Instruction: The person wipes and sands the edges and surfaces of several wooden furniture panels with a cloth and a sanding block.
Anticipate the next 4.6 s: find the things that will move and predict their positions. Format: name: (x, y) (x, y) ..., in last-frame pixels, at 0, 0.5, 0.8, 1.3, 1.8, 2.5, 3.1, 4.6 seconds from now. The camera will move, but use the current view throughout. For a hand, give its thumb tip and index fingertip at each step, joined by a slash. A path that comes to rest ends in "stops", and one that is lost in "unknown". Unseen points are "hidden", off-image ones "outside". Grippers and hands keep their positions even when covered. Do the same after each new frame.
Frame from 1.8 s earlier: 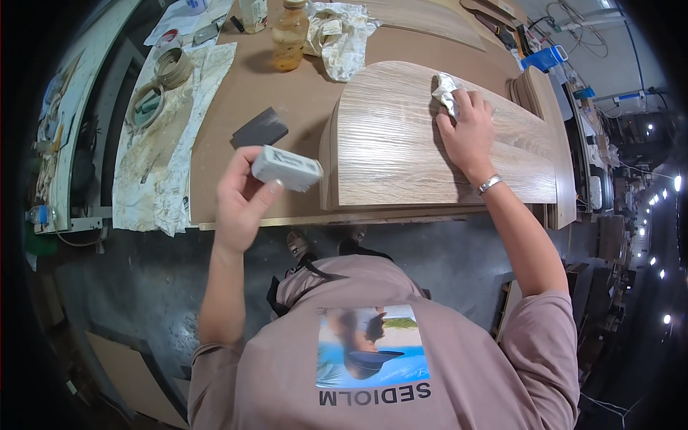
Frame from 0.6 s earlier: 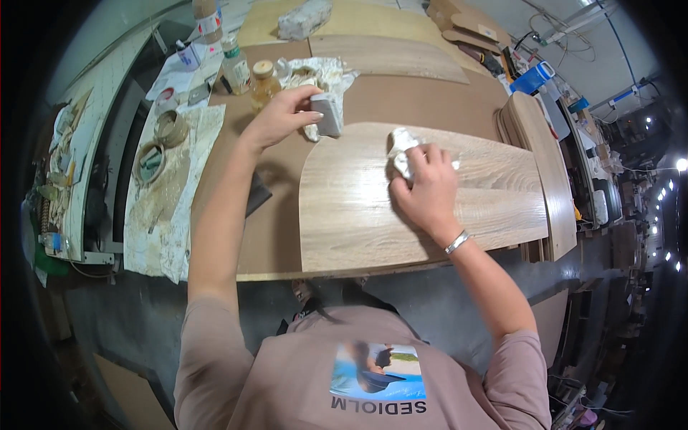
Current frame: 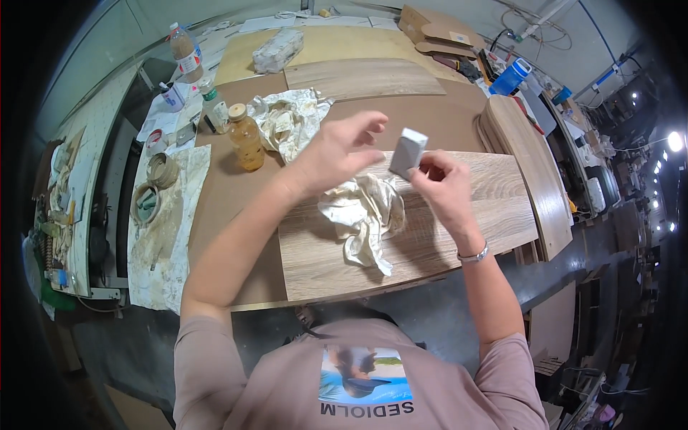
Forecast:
grey sanding block: (407, 153) (391, 149) (372, 146) (407, 131) (510, 146) (520, 142) (521, 150) (520, 256)
small crumpled white cloth: (363, 218) (338, 246) (338, 246) (340, 243) (350, 236) (371, 154) (371, 151) (355, 139)
wooden panel with rounded corner: (411, 223) (411, 223) (411, 223) (411, 223) (408, 215) (427, 217) stops
left hand: (380, 164)/(388, 128) (358, 275)/(370, 233) (358, 273)/(367, 232) (357, 270)/(363, 230) (370, 254)/(369, 211) (377, 163)/(382, 139) (374, 161)/(377, 138) (356, 152)/(357, 130)
right hand: (411, 172)/(415, 164) (393, 163)/(396, 151) (366, 161)/(376, 150) (400, 138)/(411, 136) (506, 147)/(511, 150) (518, 140)/(518, 141) (518, 151)/(518, 148) (519, 254)/(528, 246)

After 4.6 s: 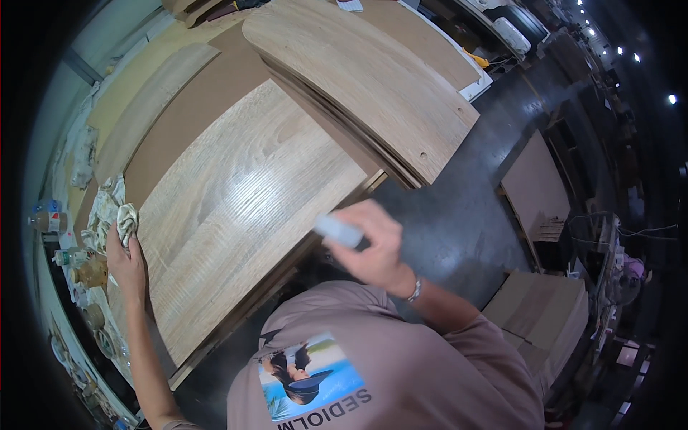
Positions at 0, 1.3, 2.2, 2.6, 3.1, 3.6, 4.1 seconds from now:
grey sanding block: (339, 231) (178, 398) (512, 219) (395, 142) (212, 197) (215, 212) (153, 327)
small crumpled white cloth: (126, 224) (101, 264) (377, 190) (238, 277) (161, 363) (134, 293) (120, 351)
wooden panel with rounded corner: (245, 215) (212, 244) (214, 229) stops
left hand: (129, 239)/(118, 221) (111, 281)/(100, 260) (395, 217)/(408, 190) (257, 296)/(264, 269) (163, 373)/(143, 362) (143, 297)/(127, 277) (144, 353)/(126, 343)
right hand: (339, 227)/(344, 210) (190, 397)/(171, 395) (510, 216)/(514, 209) (397, 143)/(401, 128) (210, 205)/(211, 187) (213, 216)/(215, 201) (162, 328)/(139, 320)

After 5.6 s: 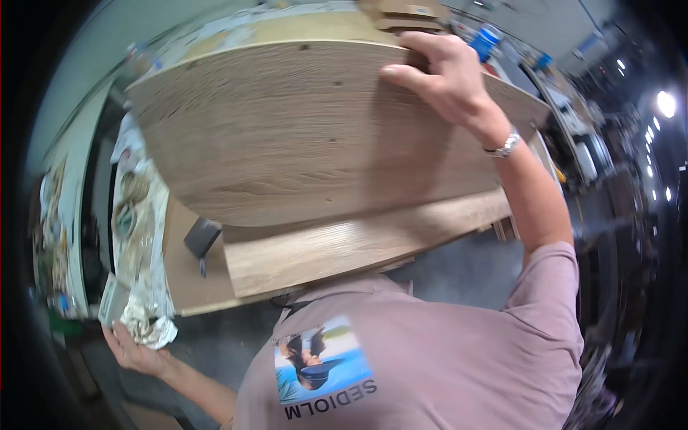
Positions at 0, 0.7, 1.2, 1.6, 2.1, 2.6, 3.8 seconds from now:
grey sanding block: (113, 300) (152, 289) (303, 235) (491, 141) (498, 143) (473, 114) (291, 131)
small crumpled white cloth: (148, 322) (184, 320) (276, 247) (216, 294) (230, 279) (234, 286) (232, 261)
wooden panel with rounded corner: (333, 134) (343, 202) (357, 199) stops
left hand: (114, 321)/(107, 312) (151, 314)/(137, 297) (294, 250)/(284, 223) (201, 277)/(194, 260) (223, 264)/(219, 255) (221, 269)/(214, 259) (234, 253)/(233, 238)
right hand: (382, 75)/(407, 66) (353, 151)/(351, 131) (318, 240)/(295, 211) (485, 142)/(482, 138) (497, 138)/(496, 135) (470, 114)/(470, 109) (280, 135)/(296, 137)

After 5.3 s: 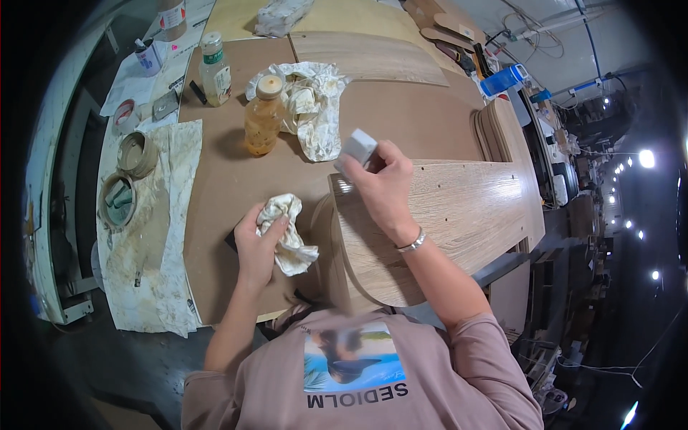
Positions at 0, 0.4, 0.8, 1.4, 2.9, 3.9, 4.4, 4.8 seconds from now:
grey sanding block: (356, 152) (360, 150) (383, 151) (139, 238) (303, 155) (433, 192) (429, 192) (359, 152)
small crumpled white cloth: (286, 232) (308, 239) (310, 237) (293, 250) (293, 250) (377, 207) (329, 156) (272, 208)
left hand: (284, 216)/(284, 207) (310, 229)/(307, 219) (309, 231)/(302, 210) (147, 244)/(136, 233) (303, 156)/(309, 132) (348, 190)/(364, 164) (310, 164)/(310, 141) (262, 211)/(258, 194)
right hand: (352, 159)/(367, 158) (352, 161)/(368, 156) (369, 163)/(378, 154) (398, 201)/(408, 165) (388, 202)/(403, 168) (439, 188)/(440, 188) (435, 189)/(436, 183) (354, 162)/(366, 154)

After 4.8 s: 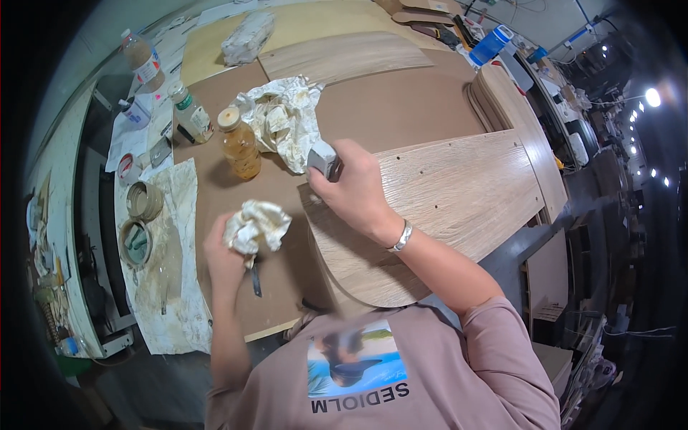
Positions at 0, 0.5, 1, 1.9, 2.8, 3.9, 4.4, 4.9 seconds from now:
grey sanding block: (321, 159) (407, 132) (465, 117) (511, 114) (523, 146) (547, 213) (543, 214) (526, 235)
small crumpled white cloth: (258, 228) (254, 246) (244, 258) (441, 194) (444, 195) (437, 193) stops
wooden panel with rounded corner: (428, 210) (428, 210) (428, 210) (460, 187) stops
left hand: (252, 232)/(245, 218) (244, 249)/(238, 235) (232, 256)/(222, 236) (434, 202)/(433, 174) (435, 201)/(433, 175) (429, 192)/(423, 167) stops
right hand: (318, 170)/(330, 158) (405, 140)/(411, 134) (456, 126)/(462, 127) (507, 117)/(507, 120) (519, 150)/(517, 140) (541, 217)/(545, 209) (539, 215)/(542, 210) (522, 232)/(531, 223)

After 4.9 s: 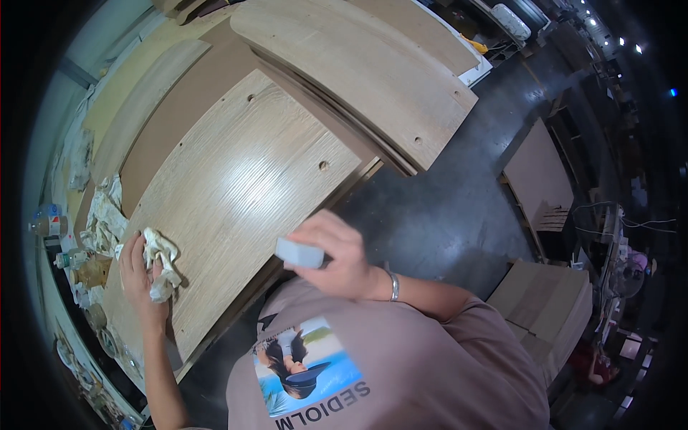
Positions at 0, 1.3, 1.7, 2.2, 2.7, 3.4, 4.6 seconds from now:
grey sanding block: (300, 254) (184, 385) (144, 354) (116, 314) (115, 315) (113, 205) (111, 212)
small crumpled white cloth: (159, 264) (134, 265) (127, 256) (64, 260) (170, 363) (142, 353) (121, 306)
wooden panel with rounded corner: (231, 199) (184, 269) (173, 276) (155, 287) stops
left hand: (155, 262)/(141, 238) (127, 268)/(121, 245) (120, 262)/(120, 240) (68, 274)/(66, 255) (180, 364)/(161, 345) (162, 367)/(139, 351) (111, 292)/(112, 282)
right hand: (298, 247)/(301, 229) (186, 375)/(173, 379) (149, 352)/(140, 353) (124, 319)/(112, 312) (123, 322)/(114, 310) (108, 215)/(109, 204) (107, 220)/(112, 212)

